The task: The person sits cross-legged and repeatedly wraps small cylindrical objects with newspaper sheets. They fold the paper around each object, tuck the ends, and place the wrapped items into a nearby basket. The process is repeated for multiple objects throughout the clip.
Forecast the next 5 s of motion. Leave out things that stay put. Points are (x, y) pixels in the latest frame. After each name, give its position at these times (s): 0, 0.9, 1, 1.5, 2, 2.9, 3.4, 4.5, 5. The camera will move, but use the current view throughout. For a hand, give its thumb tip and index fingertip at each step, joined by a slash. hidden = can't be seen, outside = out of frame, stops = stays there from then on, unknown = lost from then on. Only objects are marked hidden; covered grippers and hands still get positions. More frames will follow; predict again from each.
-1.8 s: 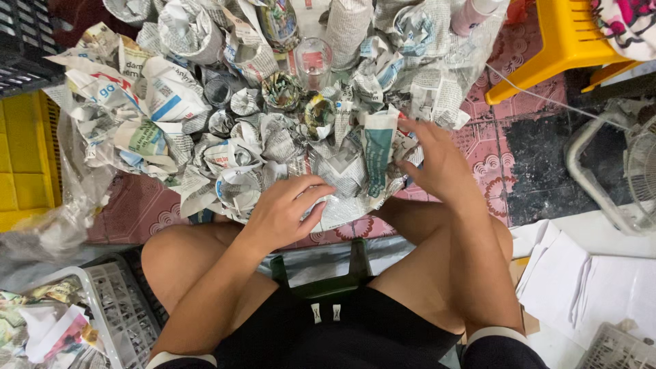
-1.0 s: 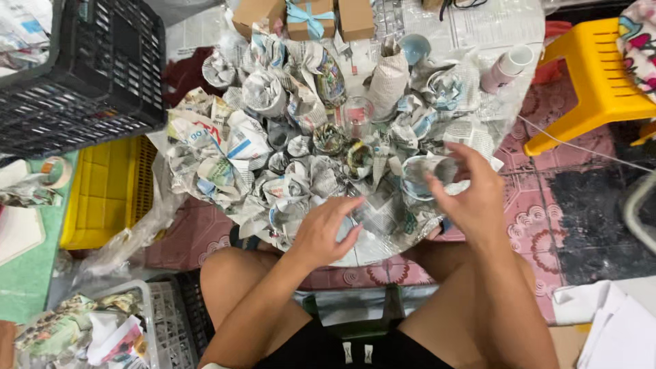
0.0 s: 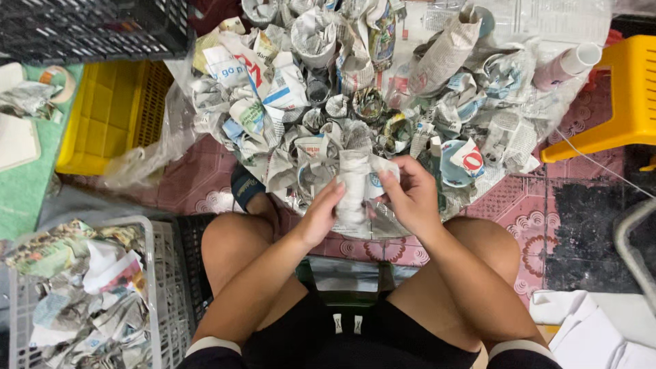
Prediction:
narrow newspaper strip: (355, 187) (395, 177) (401, 176) (485, 132) (452, 152) (433, 157) (428, 156) (351, 161) (352, 161)
left hand: (343, 186)/(365, 177) (339, 182)/(347, 165) (339, 180)/(352, 167) (330, 150)/(366, 151) (371, 175)/(367, 145) (373, 188)/(360, 187) (365, 181)/(366, 176) (344, 180)/(347, 166) (344, 172)/(345, 163)
right hand: (383, 175)/(380, 174) (461, 159)/(455, 153) (479, 156)/(473, 148) (610, 151)/(614, 116) (574, 145)/(574, 120) (527, 143)/(526, 124) (523, 139)/(515, 130) (383, 172)/(381, 164) (379, 175)/(374, 161)

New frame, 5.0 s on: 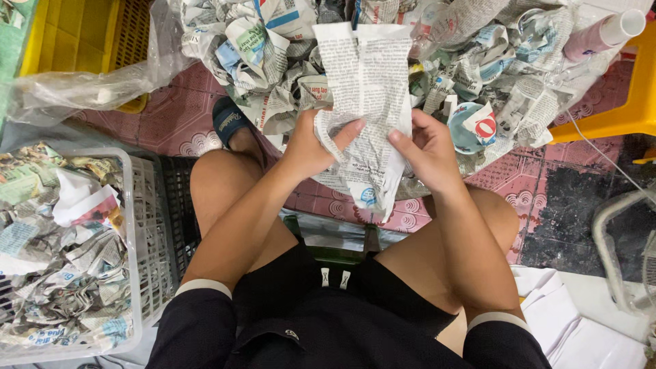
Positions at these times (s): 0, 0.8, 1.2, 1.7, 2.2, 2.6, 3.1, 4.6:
narrow newspaper strip: (367, 115) (373, 141) (379, 165) (372, 155) (368, 135) (366, 133) (376, 151) (369, 147)
left hand: (360, 126)/(360, 116) (347, 149)/(354, 143) (353, 143)/(353, 107) (367, 143)/(366, 104) (352, 130)/(347, 113) (350, 133)/(349, 113) (360, 155)/(368, 136) (365, 147)/(364, 135)
right hand: (394, 134)/(389, 118) (397, 144)/(392, 136) (396, 152)/(395, 147) (395, 148)/(395, 141) (439, 173)/(461, 87) (392, 137)/(393, 126) (404, 146)/(404, 130) (395, 125)/(389, 116)

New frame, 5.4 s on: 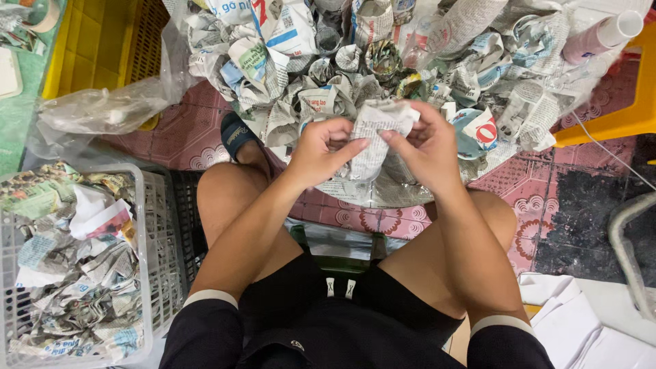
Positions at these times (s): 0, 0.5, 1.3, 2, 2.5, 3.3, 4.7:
narrow newspaper strip: (376, 135) (371, 133) (369, 136) (364, 136) (368, 123) (361, 137) (365, 134)
left hand: (364, 144)/(362, 140) (358, 141)/(360, 127) (356, 137)/(358, 116) (342, 117)/(352, 127) (358, 129)/(361, 111) (356, 135)/(356, 124) (352, 138)/(349, 129)
right hand: (384, 135)/(397, 102) (384, 136)/(385, 121) (401, 139)/(379, 132) (378, 139)/(373, 134) (369, 140)/(371, 129) (374, 132)/(373, 119) (370, 146)/(373, 125)

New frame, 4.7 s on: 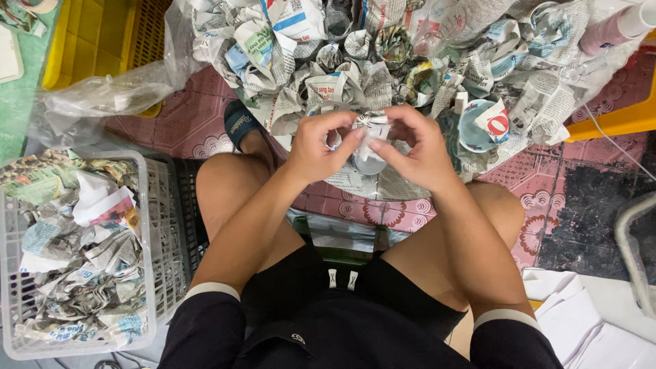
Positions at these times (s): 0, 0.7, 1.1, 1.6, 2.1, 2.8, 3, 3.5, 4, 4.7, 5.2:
narrow newspaper strip: (371, 128) (369, 126) (369, 120) (379, 127) (292, 200) hidden hidden hidden hidden hidden hidden
newspaper sheet with blue headline: hidden hidden hidden hidden hidden (338, 129) (338, 129) (338, 129) (338, 129) (347, 140) (348, 137)
left hand: (359, 131)/(356, 122) (363, 132)/(364, 120) (361, 125)/(359, 109) (364, 137)/(365, 123) (286, 220)/(280, 218) (154, 201)/(151, 198) (159, 193)/(162, 195) (154, 194)/(151, 190) (326, 66)/(315, 17) (326, 91)/(329, 66) (329, 97)/(336, 89)
right hand: (376, 141)/(380, 119) (389, 129)/(377, 133) (379, 127)/(376, 115) (382, 128)/(382, 119) (311, 193)/(310, 187) (218, 291)/(174, 256) (221, 294)/(179, 261) (275, 242)/(253, 205) (346, 151)/(339, 129) (355, 147)/(347, 135) (348, 160)/(348, 142)

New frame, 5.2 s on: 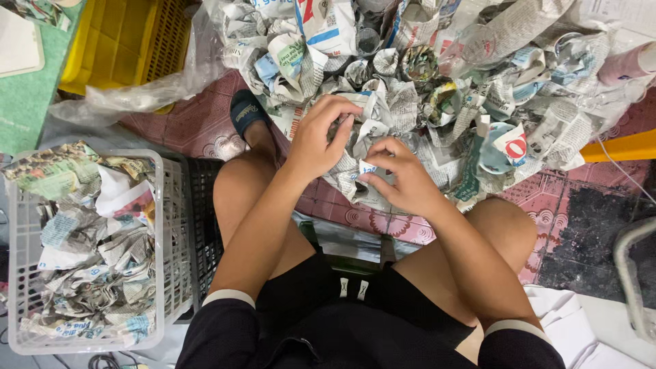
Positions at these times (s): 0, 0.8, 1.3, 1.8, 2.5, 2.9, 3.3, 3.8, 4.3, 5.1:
newspaper sheet with blue headline: (364, 159) (385, 132) (378, 134) (373, 143) (408, 152) (448, 161) (434, 174) (413, 190) (423, 183) (423, 136)
small pale blue cup: hidden hidden hidden hidden hidden hidden (500, 148) (591, 14) (567, 26) (609, 14)
left hand: (349, 119)/(356, 112) (354, 133)/(358, 107) (339, 148)/(360, 124) (351, 140)/(372, 120) (393, 172)/(403, 130) (440, 178)/(438, 163) (417, 161)/(418, 157) (393, 153)/(399, 151) (400, 149)/(406, 141) (401, 104)/(405, 92)
right hand: (362, 181)/(363, 163) (391, 168)/(403, 155) (374, 180)/(384, 162) (376, 176)/(399, 158) (421, 162)/(420, 147) (462, 179)/(466, 167) (499, 160)/(493, 160) (589, 29)/(562, 52) (572, 26)/(574, 47) (453, 155)/(460, 122)

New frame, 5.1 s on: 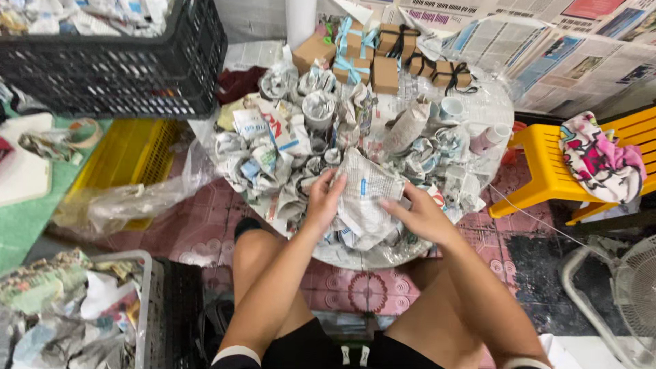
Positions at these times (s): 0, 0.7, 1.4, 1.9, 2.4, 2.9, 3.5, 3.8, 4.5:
newspaper sheet with blue headline: (366, 197) (367, 227) (345, 202) (349, 170) (350, 219) (356, 210) (352, 223) (356, 219) (353, 236)
left hand: (344, 178)/(346, 171) (348, 232)/(345, 199) (330, 191)/(327, 187) (326, 194)/(325, 190) (304, 207)/(328, 198) (323, 218)/(338, 215) (340, 215)/(337, 211) (344, 214)/(341, 208) (354, 222)/(348, 209)
right hand: (387, 203)/(386, 181) (411, 215)/(388, 201) (382, 199)/(381, 206) (379, 196)/(375, 189) (386, 192)/(380, 193) (376, 202)/(386, 181) (362, 225)/(370, 202) (382, 205)/(375, 204) (367, 214)/(361, 211)

